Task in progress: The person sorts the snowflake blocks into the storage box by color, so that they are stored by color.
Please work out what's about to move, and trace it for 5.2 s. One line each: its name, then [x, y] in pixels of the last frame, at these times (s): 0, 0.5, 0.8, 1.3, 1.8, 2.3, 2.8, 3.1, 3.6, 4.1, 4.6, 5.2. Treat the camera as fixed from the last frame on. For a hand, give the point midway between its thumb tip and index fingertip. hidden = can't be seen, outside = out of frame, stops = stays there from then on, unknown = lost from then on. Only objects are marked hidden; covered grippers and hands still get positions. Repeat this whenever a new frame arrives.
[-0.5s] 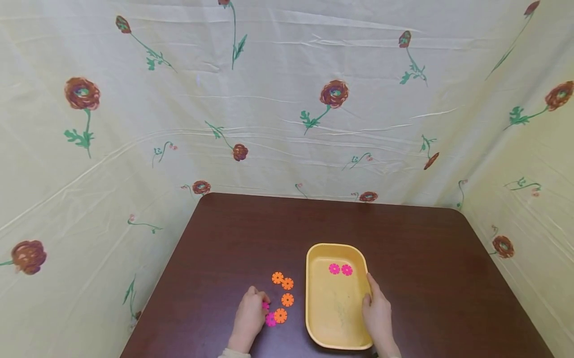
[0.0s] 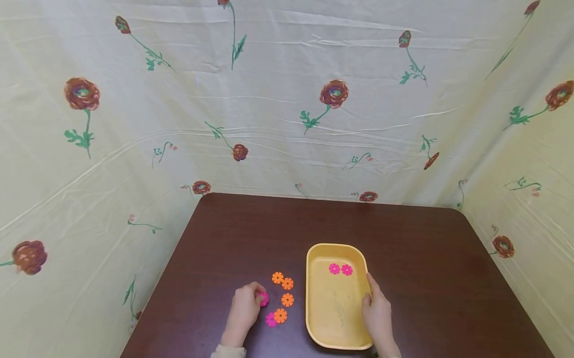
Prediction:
pink snowflake block: [263, 298] [284, 274] [305, 261] [339, 253] [353, 266] [349, 281] stops
left hand: [256, 293] [274, 267] [294, 254] [327, 247] [341, 263] [337, 276] [338, 279] [338, 278] [348, 276] [335, 254] [289, 273] [269, 311]

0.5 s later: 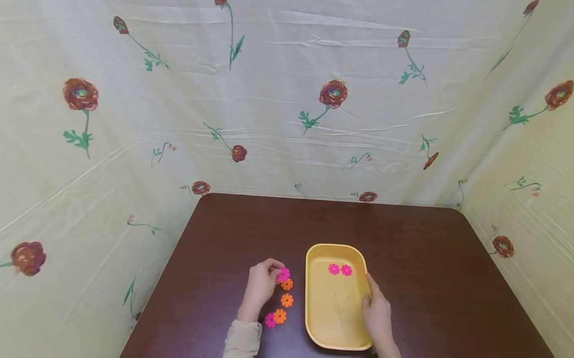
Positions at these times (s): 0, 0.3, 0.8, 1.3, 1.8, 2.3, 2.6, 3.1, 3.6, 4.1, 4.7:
pink snowflake block: [283, 274] [304, 261] [338, 253] [352, 267] [349, 281] stops
left hand: [273, 267] [293, 254] [326, 247] [340, 264] [337, 276] [337, 279] [337, 278] [347, 277] [335, 255] [288, 273] [269, 312]

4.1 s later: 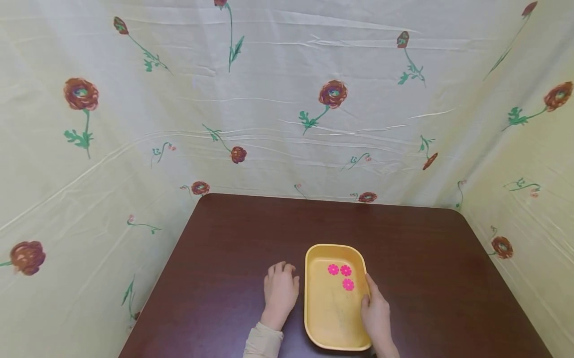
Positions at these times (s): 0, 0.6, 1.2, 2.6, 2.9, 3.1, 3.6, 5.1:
pink snowflake block: hidden hidden [271, 317] [277, 292] [297, 276] [310, 265] [340, 256] hidden
left hand: [287, 273] [268, 312] [265, 317] [268, 286] unknown

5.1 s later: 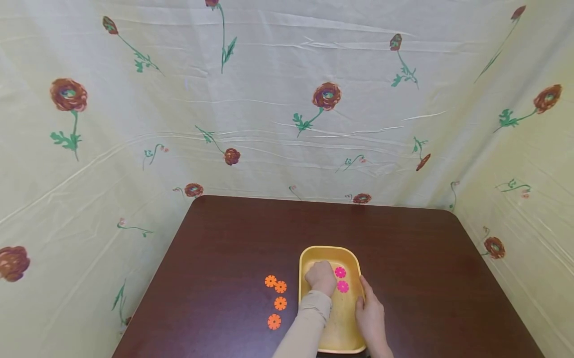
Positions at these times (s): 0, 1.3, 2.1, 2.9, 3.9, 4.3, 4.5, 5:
orange snowflake block: [270, 281] [270, 281] hidden hidden [270, 281] [261, 279] [261, 276] [274, 268]
left hand: [319, 274] [326, 263] [283, 258] [270, 280] [261, 279] [256, 279] [254, 274] [264, 263]

